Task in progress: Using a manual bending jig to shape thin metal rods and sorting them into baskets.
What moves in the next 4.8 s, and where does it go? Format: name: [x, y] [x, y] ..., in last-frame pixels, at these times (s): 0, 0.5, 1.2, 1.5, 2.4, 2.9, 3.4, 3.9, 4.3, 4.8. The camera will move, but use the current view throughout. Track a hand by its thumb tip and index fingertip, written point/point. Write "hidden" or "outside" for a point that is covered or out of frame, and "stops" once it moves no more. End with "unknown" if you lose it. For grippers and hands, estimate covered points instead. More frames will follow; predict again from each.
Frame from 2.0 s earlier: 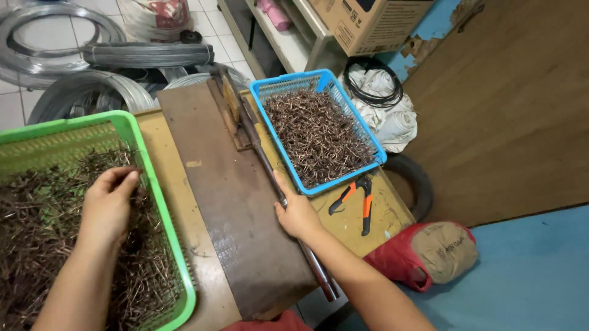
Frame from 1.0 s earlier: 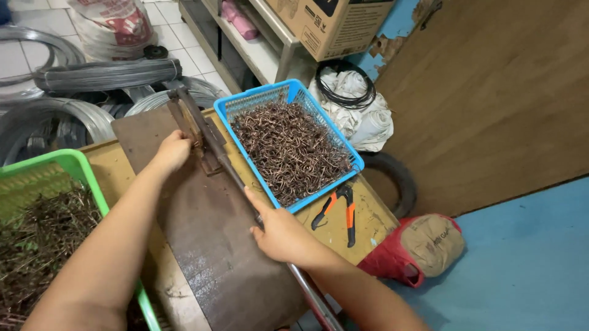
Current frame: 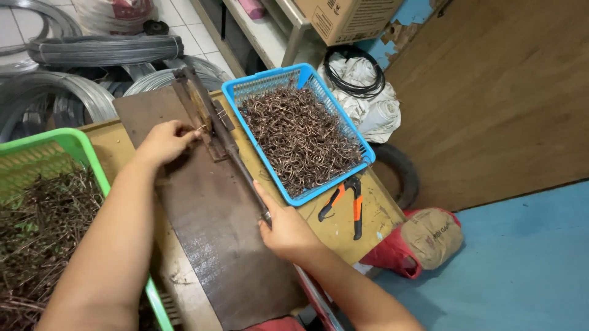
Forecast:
metal bending jig lever: [255, 190] [253, 192] [260, 193] [259, 190] [259, 193] [260, 200] [266, 193] [265, 203] stops
U-shaped thin metal rod: [202, 129] [206, 127] [206, 131] [206, 131] [206, 131] [203, 128] [209, 144] [156, 192] hidden hidden
left hand: [196, 133]/[191, 132] [197, 130]/[200, 125] [305, 181]/[302, 141] [304, 182]/[303, 143] [296, 172]/[290, 140] [200, 125]/[196, 123] [204, 145]/[204, 142] [147, 208]/[128, 201] [183, 133]/[183, 119] [68, 224]/[21, 200]
right hand: [261, 226]/[254, 182] [259, 229]/[253, 184] [261, 221]/[269, 199] [271, 224]/[268, 204] [268, 219]/[269, 202] [256, 229]/[268, 188] [257, 215]/[269, 165] [265, 225]/[272, 191] [264, 224]/[272, 189] [267, 223]/[267, 179]

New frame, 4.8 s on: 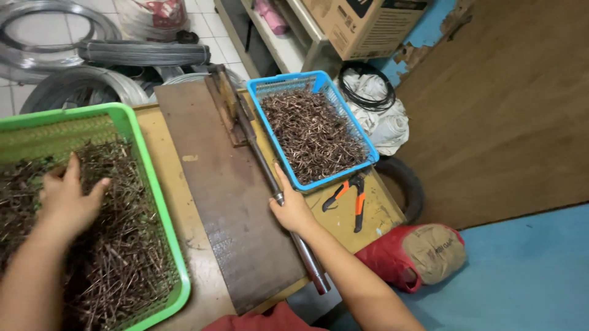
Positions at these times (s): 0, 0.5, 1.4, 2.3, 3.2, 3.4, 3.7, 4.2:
metal bending jig lever: [272, 184] [269, 180] [275, 181] [275, 182] [270, 180] [269, 178] [268, 175] [273, 154]
U-shaped thin metal rod: hidden hidden hidden [35, 196] [202, 143] [211, 123] [218, 114] [215, 108]
left hand: [107, 178]/[73, 155] [125, 203]/[100, 200] [91, 189]/[95, 176] [60, 177]/[93, 159] [210, 158]/[204, 150] [210, 129]/[211, 127] [215, 120]/[212, 118] [208, 117]/[209, 114]
right hand: [272, 200]/[276, 162] [271, 200]/[269, 168] [275, 198]/[274, 168] [273, 202]/[272, 169] [273, 207]/[270, 169] [275, 203]/[269, 168] [273, 202]/[267, 165] [279, 183]/[270, 145]

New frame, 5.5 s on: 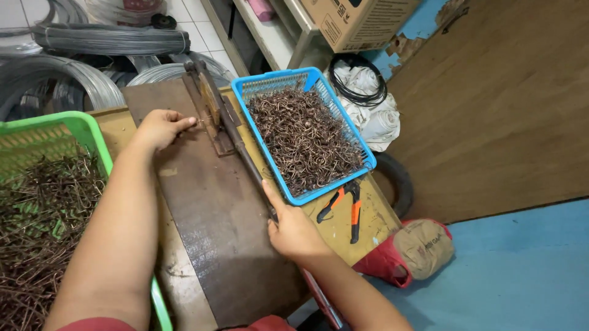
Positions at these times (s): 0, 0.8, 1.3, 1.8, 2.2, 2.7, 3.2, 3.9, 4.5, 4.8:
metal bending jig lever: [262, 187] [259, 185] [262, 189] [263, 190] [263, 189] [264, 187] [263, 187] [266, 200] [278, 188] [272, 196]
U-shaped thin metal rod: [203, 121] [213, 118] [221, 120] [221, 120] [221, 120] [221, 120] [221, 120] [214, 124] [224, 143] [194, 163]
left hand: [195, 121]/[192, 127] [206, 118]/[205, 116] [204, 97]/[186, 84] [289, 178]/[300, 151] [295, 188]/[305, 164] [296, 186]/[307, 152] [290, 184]/[307, 155] [208, 117]/[209, 115] [209, 133]/[210, 142] [182, 148]/[180, 153]
right hand: [270, 225]/[262, 181] [266, 224]/[260, 178] [269, 225]/[262, 180] [266, 223]/[271, 190] [268, 219]/[273, 202] [272, 223]/[271, 202] [270, 220]/[271, 194] [265, 231]/[272, 185] [268, 212]/[279, 156] [272, 227]/[281, 182]

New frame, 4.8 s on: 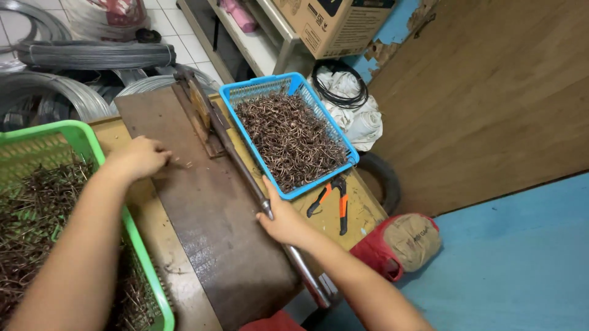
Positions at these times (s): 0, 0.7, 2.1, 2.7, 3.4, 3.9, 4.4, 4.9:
metal bending jig lever: [257, 191] [254, 194] [255, 193] [256, 192] [258, 192] [258, 194] [262, 175] [258, 177]
U-shaped thin metal rod: hidden hidden [73, 233] [56, 213] [45, 212] [151, 146] [190, 125] [193, 119]
left hand: [168, 153]/[166, 158] [142, 129]/[159, 125] [87, 238]/[88, 226] [51, 216]/[60, 211] [32, 210]/[37, 199] [145, 149]/[141, 144] [183, 125]/[182, 122] [189, 118]/[186, 114]
right hand: [258, 221]/[265, 178] [258, 217]/[261, 183] [260, 215]/[255, 181] [261, 215]/[255, 180] [262, 214]/[257, 181] [260, 222]/[257, 178] [262, 203]/[256, 161] [259, 205]/[252, 164]

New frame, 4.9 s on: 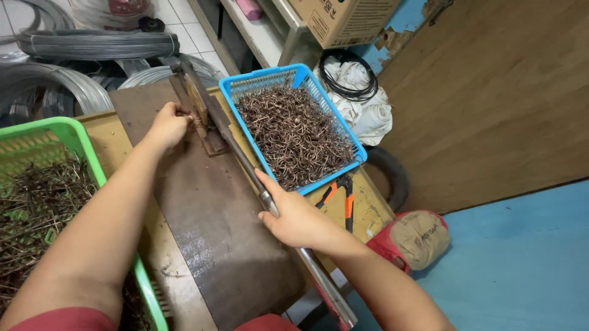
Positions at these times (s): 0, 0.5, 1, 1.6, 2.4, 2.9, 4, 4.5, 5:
metal bending jig lever: [261, 188] [261, 192] [259, 191] [257, 193] [262, 193] [253, 185] [260, 197] [258, 199] [274, 188]
U-shaped thin metal rod: [195, 118] [202, 122] [202, 126] [205, 126] [208, 128] [208, 128] [208, 128] [200, 127] [207, 133]
left hand: [190, 117]/[188, 112] [197, 118]/[191, 109] [194, 123]/[188, 122] [196, 126]/[197, 127] [297, 179]/[300, 144] [294, 180]/[301, 146] [193, 133]/[164, 115] [194, 126]/[192, 124] [198, 138]/[198, 133]
right hand: [262, 220]/[255, 173] [261, 223]/[256, 177] [259, 223]/[258, 180] [258, 224]/[257, 183] [248, 224]/[263, 205] [257, 220]/[259, 209] [256, 219]/[266, 204] [255, 222]/[268, 192] [263, 207]/[271, 152]

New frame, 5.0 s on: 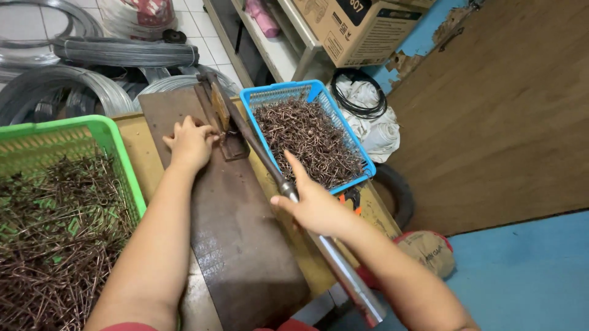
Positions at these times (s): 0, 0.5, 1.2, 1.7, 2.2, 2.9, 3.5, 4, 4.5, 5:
metal bending jig lever: [285, 187] [276, 201] [267, 199] [268, 202] [269, 204] [275, 200] stops
U-shaped thin metal rod: [224, 135] [212, 153] [223, 120] hidden hidden hidden hidden hidden hidden hidden
tangled bunch of metal rods: hidden hidden hidden hidden hidden hidden [110, 246] [96, 232] [67, 201] [62, 198]
left hand: [213, 140]/[214, 135] [202, 149]/[202, 147] [220, 119]/[218, 111] [142, 175]/[108, 132] [108, 218]/[89, 211] [89, 224]/[82, 222] [125, 278]/[90, 227] [86, 258]/[86, 222] [48, 228]/[39, 192] [42, 221]/[20, 198]
right hand: [274, 203]/[284, 153] [274, 222]/[280, 183] [268, 222]/[267, 190] [268, 219]/[268, 186] [266, 220]/[271, 186] [271, 216]/[275, 185] [270, 218]/[274, 189] stops

